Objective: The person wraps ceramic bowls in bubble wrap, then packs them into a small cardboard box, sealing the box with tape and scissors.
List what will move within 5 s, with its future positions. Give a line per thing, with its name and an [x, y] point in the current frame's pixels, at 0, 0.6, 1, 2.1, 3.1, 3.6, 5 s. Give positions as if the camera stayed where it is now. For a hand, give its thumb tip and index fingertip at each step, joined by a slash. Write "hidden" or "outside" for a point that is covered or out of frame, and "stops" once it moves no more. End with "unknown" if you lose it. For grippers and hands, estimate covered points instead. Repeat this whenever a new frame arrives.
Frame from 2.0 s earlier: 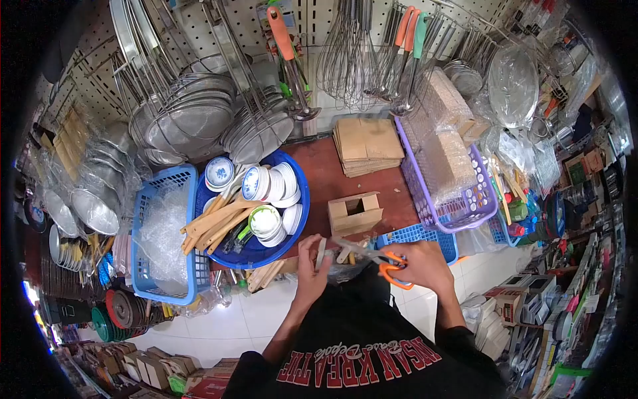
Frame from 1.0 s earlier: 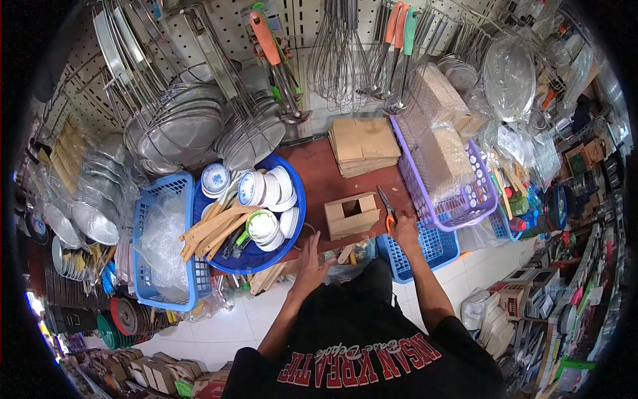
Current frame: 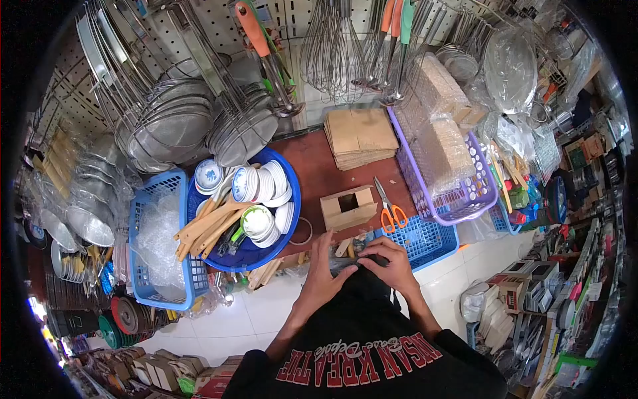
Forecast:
left hand: [355, 267]/[331, 230] [329, 222]/[322, 200] [329, 216]/[326, 205] [328, 221]/[327, 213] [333, 227]/[333, 220] [333, 226]/[333, 215] [338, 229]/[334, 209]
right hand: [361, 262]/[363, 251] [370, 249]/[374, 243] [355, 228]/[360, 220] [335, 210]/[335, 204] [334, 207]/[335, 194] [331, 202]/[335, 189] [335, 197]/[337, 193]

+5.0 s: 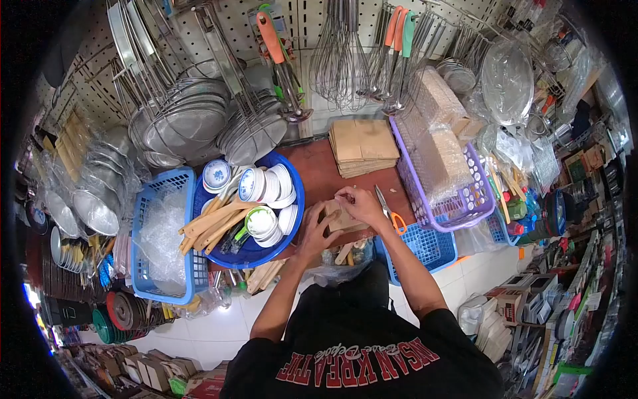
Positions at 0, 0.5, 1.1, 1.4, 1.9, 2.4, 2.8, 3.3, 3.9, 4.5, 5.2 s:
small cardboard box: [345, 215] [355, 214] [355, 224] [350, 214] [352, 213] [350, 217] [346, 216] [348, 215] [349, 216] [345, 212] [347, 203]
left hand: [339, 232]/[336, 212] [336, 213]/[333, 203] [322, 218]/[335, 223] [321, 228]/[326, 231] [350, 214]/[350, 205] [348, 235]/[338, 202] [350, 233]/[336, 198] [346, 233]/[328, 198] [344, 230]/[327, 196] [340, 236]/[334, 210] [261, 195]/[251, 189]
right hand: [337, 200]/[339, 197] [388, 185]/[384, 179] [374, 229]/[371, 202] [366, 229]/[360, 202] [367, 230]/[361, 201] [371, 225]/[368, 197] [346, 221]/[345, 196] [358, 232]/[359, 194] [361, 232]/[362, 196] [363, 236]/[362, 193] [275, 195]/[272, 181]

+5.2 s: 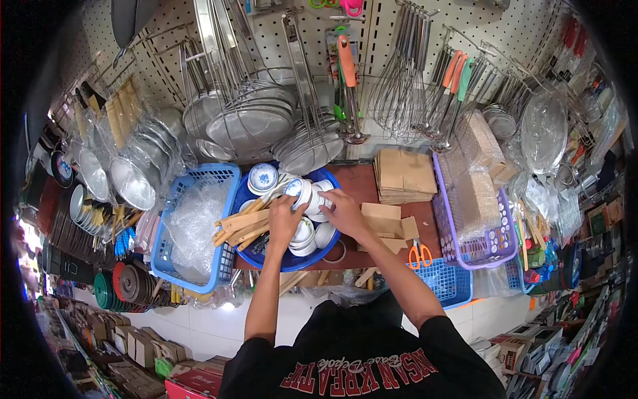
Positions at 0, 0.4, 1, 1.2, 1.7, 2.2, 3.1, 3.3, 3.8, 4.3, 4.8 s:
stack of small patterned bowls: [302, 196] [301, 195] [293, 194] [287, 202] [318, 233] [363, 274] [374, 288] [380, 285] [419, 284] [393, 282] [380, 285]
left hand: [306, 206]/[296, 198] [301, 205]/[296, 201] [291, 202]/[286, 200] [290, 209]/[283, 207] [319, 256]/[321, 244] [338, 263]/[354, 254] [345, 283]/[359, 267] [337, 274]/[359, 260] [325, 255]/[352, 244] [373, 273]/[382, 262] [355, 276]/[371, 267]
right hand: [320, 208]/[319, 195] [313, 207]/[311, 193] [305, 199]/[306, 190] [298, 200]/[302, 195] [321, 235]/[321, 221] [367, 272]/[371, 251] [386, 291]/[392, 276] [397, 290]/[404, 275] [419, 287]/[424, 268] [404, 281]/[407, 263] [394, 284]/[395, 269]

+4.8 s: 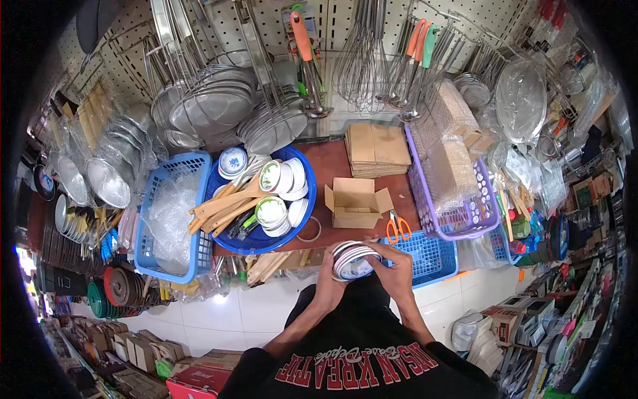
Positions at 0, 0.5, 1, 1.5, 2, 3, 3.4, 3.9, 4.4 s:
stack of small patterned bowls: [355, 260] [355, 259] [390, 253] [361, 259] [358, 261] [384, 258] [355, 265] [355, 264] [398, 253]
left hand: [327, 252]/[343, 242] [308, 247]/[336, 241] [285, 231]/[313, 222] [337, 251]/[351, 241] [333, 249]/[349, 240] [306, 240]/[331, 235] [331, 255]/[349, 247] [325, 250]/[352, 248] [285, 231]/[316, 224]
right hand: [368, 258]/[367, 242] [373, 254]/[375, 240] [392, 250]/[395, 237] [372, 254]/[375, 241] [371, 259]/[375, 249] [390, 253]/[396, 242] [367, 262]/[368, 248] [371, 263]/[374, 252] [400, 250]/[406, 240]

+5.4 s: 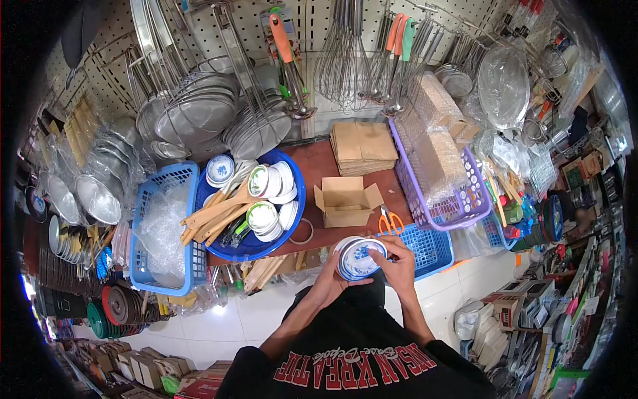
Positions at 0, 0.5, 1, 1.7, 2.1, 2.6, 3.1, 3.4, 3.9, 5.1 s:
stack of small patterned bowls: [360, 258] [386, 254] [382, 253] [358, 247] [369, 228] [347, 205] [343, 215] [343, 213] [347, 211] [349, 203]
left hand: [336, 248]/[355, 240] [310, 239]/[339, 235] [313, 241]/[333, 235] [350, 249]/[348, 234] [342, 223]/[337, 201] [341, 241]/[338, 229] [339, 236]/[337, 227] [339, 235]/[338, 223] [341, 232]/[334, 219] [345, 237]/[338, 212]
right hand: [370, 253]/[372, 240] [396, 244]/[392, 240] [389, 244]/[389, 237] [365, 249]/[366, 233] [367, 230]/[368, 219] [357, 212]/[352, 196] [354, 218]/[346, 206] [353, 216]/[349, 203] [352, 214]/[350, 201] [359, 223]/[364, 202]

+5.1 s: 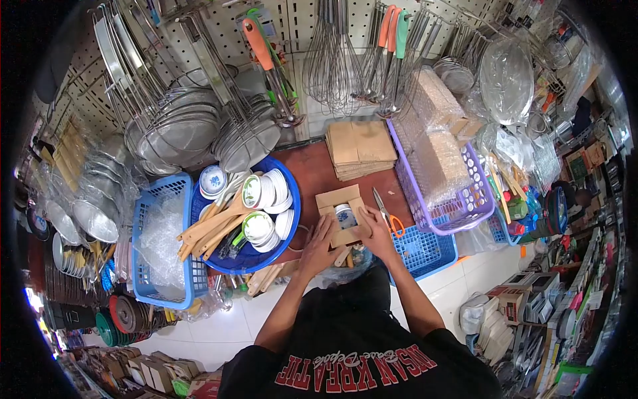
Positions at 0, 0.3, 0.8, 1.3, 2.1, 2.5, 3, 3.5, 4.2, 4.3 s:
roll of clear tape: [298, 238] [298, 238] [298, 238] [298, 238] [298, 238] [303, 241] [326, 256] [350, 269] [339, 273] [339, 274]
left hand: [342, 245]/[335, 220] [341, 244]/[335, 221] [338, 226]/[321, 200] [331, 227]/[321, 212] [328, 230]/[321, 213] [310, 254]/[306, 248] [331, 276]/[326, 270] [356, 293]/[354, 283] [354, 294]/[348, 290] [352, 295]/[346, 291]
right hand: [357, 230]/[361, 208] [357, 239]/[361, 213] [367, 223]/[363, 216] [365, 219]/[366, 210] [361, 220]/[365, 202] [362, 220]/[366, 203] [361, 228]/[366, 208] [356, 289]/[349, 278] [354, 286]/[352, 273] [357, 287]/[357, 272]

